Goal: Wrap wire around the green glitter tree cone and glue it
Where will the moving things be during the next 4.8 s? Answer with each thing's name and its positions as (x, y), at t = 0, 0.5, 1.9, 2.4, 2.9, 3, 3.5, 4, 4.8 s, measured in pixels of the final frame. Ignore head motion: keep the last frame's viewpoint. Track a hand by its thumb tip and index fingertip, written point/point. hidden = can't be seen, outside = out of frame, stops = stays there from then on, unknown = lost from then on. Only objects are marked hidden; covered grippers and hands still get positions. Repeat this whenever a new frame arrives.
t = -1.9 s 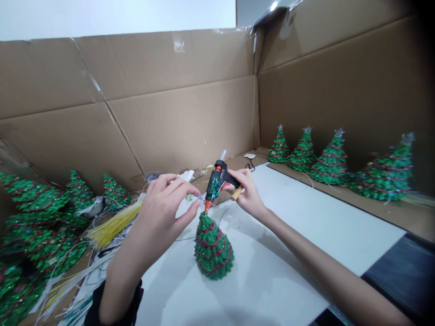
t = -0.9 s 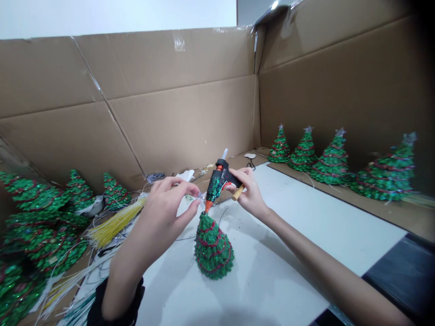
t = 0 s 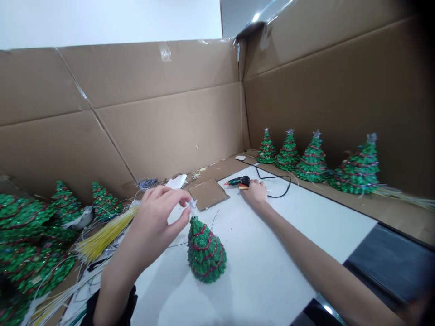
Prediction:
green glitter tree cone: (206, 252) (206, 252) (201, 254) (203, 252) (204, 259) (204, 262) (204, 263) (204, 261) (209, 265)
small silver star topper: (193, 205) (194, 209) (194, 215) (190, 216) (186, 216) (186, 216) (189, 215) hidden hidden
wooden-handled awl: (243, 187) (227, 192) (209, 245) (215, 235) (204, 213) stops
left hand: (186, 208)/(190, 207) (188, 209)/(188, 214) (195, 209)/(189, 215) (195, 213)/(187, 220) (181, 209)/(185, 215) (181, 212)/(186, 214) (183, 211)/(192, 205) (182, 215)/(190, 206) (183, 215)/(188, 207)
right hand: (243, 188)/(248, 186) (221, 186)/(221, 181) (184, 243)/(186, 234) (192, 229)/(185, 227) (185, 203)/(184, 212) (187, 204)/(186, 212) (187, 205)/(182, 209) (187, 207)/(181, 207) (186, 208)/(180, 206)

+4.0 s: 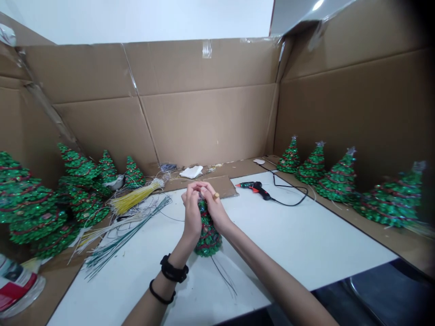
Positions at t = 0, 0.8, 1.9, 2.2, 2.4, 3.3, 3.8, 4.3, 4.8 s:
green glitter tree cone: (207, 230) (210, 233) (209, 214) (219, 205) (223, 199) (210, 233) (213, 216) stops
small silver star topper: hidden hidden (229, 177) (248, 170) (254, 168) (200, 196) (211, 185) stops
wooden-handled awl: (215, 196) (215, 195) (234, 196) (248, 193) (254, 190) (214, 214) (231, 212) (173, 232) (196, 215)
thin green wire: (224, 274) (224, 274) (224, 274) (224, 274) (212, 261) (188, 224) (173, 234) (158, 244) (151, 226)
left hand: (196, 192)/(203, 188) (197, 192)/(202, 187) (186, 203)/(197, 200) (199, 209)/(213, 209) (217, 221)/(223, 229) (184, 215)/(191, 210) (143, 226)/(148, 223) (141, 226)/(149, 210) (151, 227)/(150, 229)
right hand: (201, 187)/(196, 186) (201, 188)/(196, 186) (219, 188)/(215, 189) (237, 179)/(229, 180) (244, 177)/(236, 177) (197, 215)/(196, 212) (219, 200)/(219, 186) (166, 217)/(156, 227) (183, 210)/(182, 199)

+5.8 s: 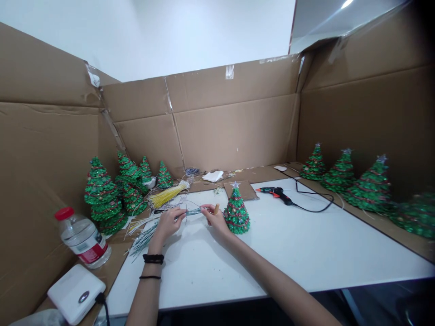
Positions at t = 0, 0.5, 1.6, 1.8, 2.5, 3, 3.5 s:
wooden-handled awl: (216, 209) (218, 209) (349, 192) (300, 197) (347, 251) (332, 277) (318, 295)
thin green wire: (192, 204) (194, 203) hidden hidden hidden (325, 296) (301, 295)
small metal snips: hidden hidden (182, 206) (241, 211) (160, 212) stops
left hand: (184, 214)/(188, 212) (186, 215)/(190, 213) (192, 202)/(195, 198) (258, 212)/(259, 209) (204, 207)/(204, 202) (285, 277)/(287, 288) (276, 278)/(281, 293)
right hand: (201, 209)/(201, 208) (202, 208)/(201, 208) (293, 177)/(285, 182) (264, 191)/(258, 196) (307, 239)/(294, 245) (292, 270)/(285, 275) (280, 286)/(272, 285)

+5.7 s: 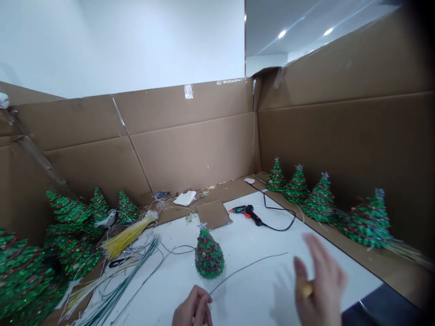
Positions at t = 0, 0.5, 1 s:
wooden-handled awl: (305, 291) (228, 308) outside
thin green wire: hidden (254, 275) (235, 299)
right hand: (289, 257)/(294, 235) (212, 289)/(210, 295) (201, 303)/(202, 315)

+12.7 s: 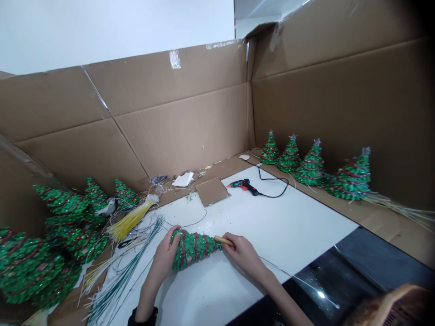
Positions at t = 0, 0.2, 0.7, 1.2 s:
wooden-handled awl: (224, 241) (224, 238) (221, 238) (215, 239)

